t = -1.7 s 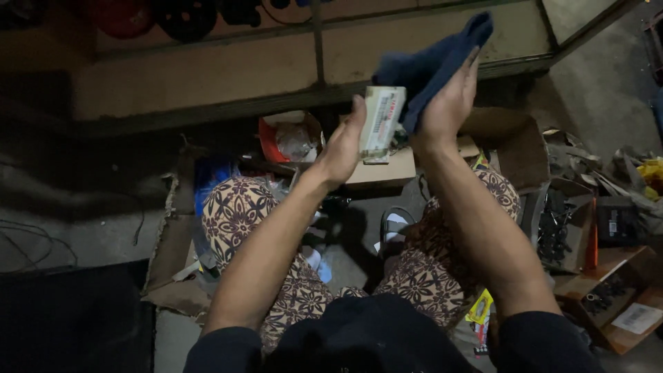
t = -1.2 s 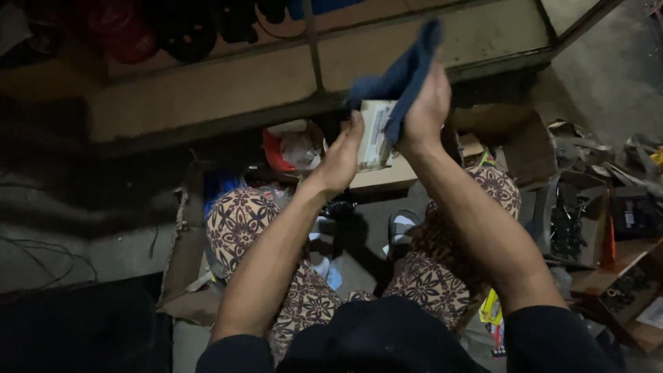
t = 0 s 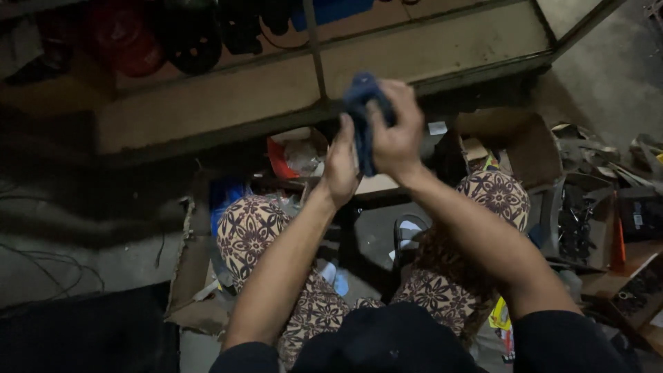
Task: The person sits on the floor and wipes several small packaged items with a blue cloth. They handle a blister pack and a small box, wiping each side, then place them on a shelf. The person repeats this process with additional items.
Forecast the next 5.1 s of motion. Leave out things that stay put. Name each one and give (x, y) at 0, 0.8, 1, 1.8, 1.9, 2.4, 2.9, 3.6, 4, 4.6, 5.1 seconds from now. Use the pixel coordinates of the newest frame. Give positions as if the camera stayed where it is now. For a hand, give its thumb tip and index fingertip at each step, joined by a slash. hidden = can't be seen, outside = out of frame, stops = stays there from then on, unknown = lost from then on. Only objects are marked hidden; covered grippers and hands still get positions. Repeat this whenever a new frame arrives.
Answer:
blue cloth: (365, 112) (340, 111) (380, 92) (400, 74) (411, 82) (363, 99) (376, 93) (365, 96) (330, 143) (372, 104) (332, 151)
Yamaha blister pack of rollers: (354, 153) (317, 97) (362, 128) (351, 124) (343, 120) (331, 105) (353, 115) (349, 136) (326, 116) (319, 116) (287, 118)
left hand: (342, 118)/(376, 108) (292, 105)/(346, 84) (342, 118)/(358, 98) (349, 120)/(346, 102) (341, 115)/(338, 99) (318, 101)/(318, 90) (310, 104)/(338, 96) (337, 109)/(349, 81) (297, 104)/(320, 88) (296, 104)/(311, 74) (258, 113)/(258, 76)
right hand: (373, 104)/(373, 77) (339, 144)/(323, 108) (391, 97)/(387, 65) (392, 82)/(391, 79) (447, 72)/(420, 53) (366, 113)/(364, 86) (371, 97)/(376, 74) (360, 100)/(371, 72) (324, 159)/(325, 137) (369, 101)/(377, 73) (333, 164)/(323, 136)

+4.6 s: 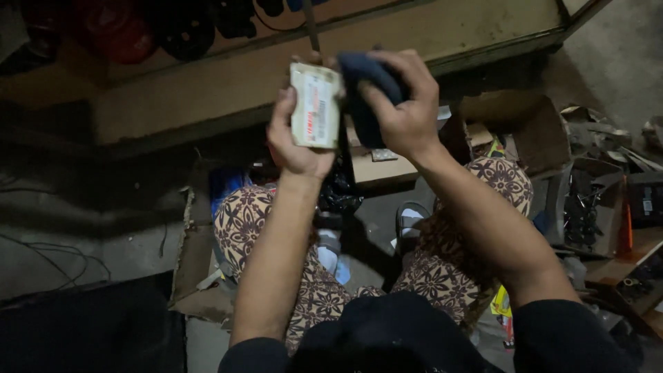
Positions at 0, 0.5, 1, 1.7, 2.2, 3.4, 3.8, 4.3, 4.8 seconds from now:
blue cloth: (370, 91) (328, 143) (356, 101) (325, 135) (335, 134) (321, 165) (352, 151) (358, 138) (322, 121)
Yamaha blister pack of rollers: (315, 106) (282, 110) (337, 134) (312, 113) (304, 115) (300, 116) (307, 118) (321, 104) (300, 96)
left hand: (290, 94)/(305, 62) (251, 105)/(249, 66) (329, 111)/(331, 80) (288, 104)/(294, 69) (280, 103)/(285, 66) (272, 105)/(273, 66) (284, 111)/(282, 72) (293, 94)/(323, 65) (273, 104)/(313, 74)
right hand: (367, 88)/(374, 58) (330, 156)/(319, 127) (347, 108)/(351, 86) (324, 155)/(317, 126) (336, 154)/(327, 126) (331, 187)/(317, 161) (328, 147)/(332, 130) (343, 149)/(347, 123) (326, 152)/(318, 124)

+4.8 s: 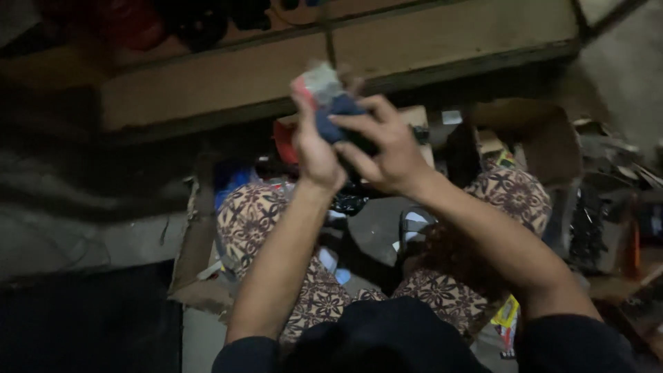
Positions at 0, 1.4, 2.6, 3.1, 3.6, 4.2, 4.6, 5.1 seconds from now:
blue cloth: (340, 118) (378, 104) (392, 98) (404, 88) (406, 86) (385, 98) (359, 117) (365, 122)
Yamaha blister pack of rollers: (319, 91) (302, 101) (347, 107) (368, 117) (372, 123) (369, 128) (344, 111) (311, 110)
left hand: (291, 98)/(333, 70) (271, 100)/(272, 64) (305, 98)/(345, 73) (345, 104)/(369, 80) (353, 107)/(370, 99) (351, 104)/(380, 102) (309, 95)/(352, 80) (277, 107)/(295, 76)
right hand: (341, 149)/(336, 120) (371, 116)/(369, 102) (382, 112)/(383, 92) (395, 92)/(398, 76) (394, 105)/(394, 88) (378, 121)/(375, 108) (357, 144)/(350, 130) (361, 150)/(356, 132)

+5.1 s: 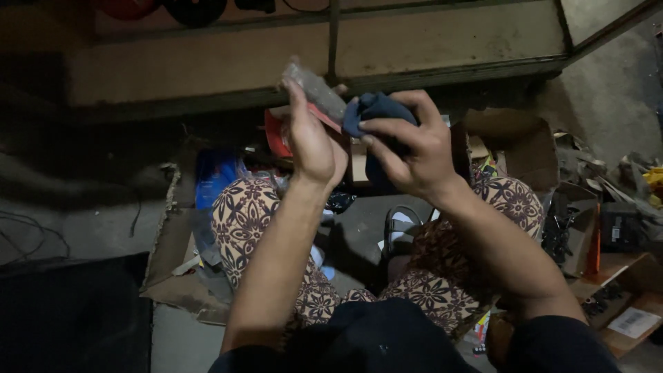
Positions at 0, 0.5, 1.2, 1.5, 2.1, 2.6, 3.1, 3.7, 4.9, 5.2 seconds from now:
blue cloth: (377, 117) (387, 104) (405, 98) (422, 89) (424, 84) (361, 73) (352, 92) (394, 120) (386, 101) (375, 102)
Yamaha blister pack of rollers: (316, 96) (324, 97) (347, 104) (381, 122) (372, 110) (372, 103) (453, 77) hidden (401, 127) (420, 114)
left hand: (281, 88)/(300, 57) (286, 90)/(311, 46) (310, 86)/(348, 56) (367, 100)/(398, 85) (351, 83)/(391, 84) (344, 89)/(369, 81) (340, 84)/(315, 53) (390, 103)/(391, 92) (395, 101)/(381, 90) (383, 100)/(370, 95)
right hand: (368, 146)/(367, 126) (371, 128)/(373, 111) (386, 111)/(393, 96) (401, 101)/(411, 87) (435, 64)/(438, 55) (368, 120)/(385, 74) (475, 67)/(456, 42) (430, 89)/(397, 73) (430, 96)/(394, 104) (464, 83)/(405, 89)

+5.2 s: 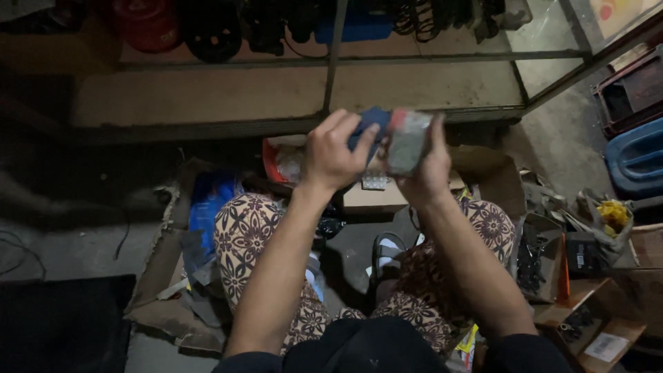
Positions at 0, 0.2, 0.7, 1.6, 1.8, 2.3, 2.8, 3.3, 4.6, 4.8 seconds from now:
blue cloth: (370, 128) (367, 137) (399, 169) (332, 126) (347, 134) (358, 139) (346, 135) (365, 149) (338, 143) (351, 147)
Yamaha blister pack of rollers: (407, 142) (405, 143) (439, 125) (364, 136) (377, 128) (389, 128) (388, 137) (416, 122) (401, 140) (393, 132)
left hand: (377, 127)/(366, 123) (373, 118)/(361, 119) (406, 169)/(398, 161) (310, 104)/(323, 96) (323, 111)/(336, 102) (339, 113)/(350, 105) (327, 112)/(336, 103) (353, 125)/(357, 131) (334, 111)/(343, 119) (341, 120)/(350, 133)
right hand: (444, 116)/(395, 120) (440, 114)/(397, 114) (482, 116)/(447, 106) (377, 146)/(381, 125) (378, 144)/(375, 125) (393, 138)/(399, 125) (380, 147)/(378, 134) (397, 132)/(403, 122) (400, 144)/(394, 129) (384, 139)/(384, 123)

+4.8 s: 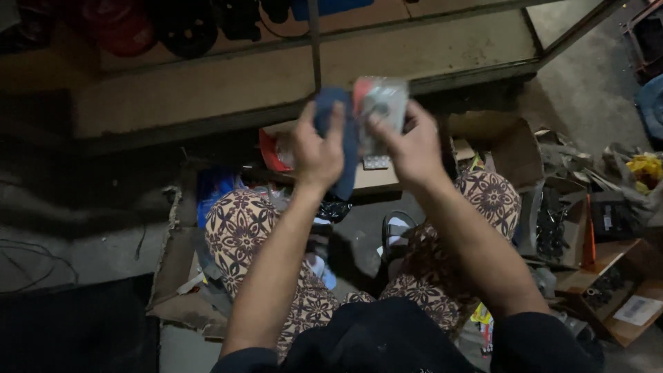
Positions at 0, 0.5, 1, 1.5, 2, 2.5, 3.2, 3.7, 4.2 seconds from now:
blue cloth: (340, 135) (341, 138) (355, 140) (351, 126) (326, 144) (331, 178) (342, 160) (346, 144) (354, 148)
Yamaha blister pack of rollers: (380, 114) (406, 104) (387, 135) (376, 144) (371, 130) (367, 129) (376, 97) (384, 41) outside
left hand: (325, 108)/(337, 121) (328, 110)/(345, 121) (341, 116)/(356, 125) (358, 116)/(343, 105) (329, 103)/(322, 102) (360, 142)/(358, 143) (334, 105)/(349, 108) (318, 99)/(340, 112) (315, 121)/(335, 110)
right hand: (371, 123)/(371, 106) (397, 105)/(411, 83) (397, 112)/(372, 101) (392, 120)/(362, 112) (356, 138)/(389, 87) (375, 158)/(403, 74) (408, 116)/(398, 115) (412, 70)/(406, 70) (318, 13)/(312, 10)

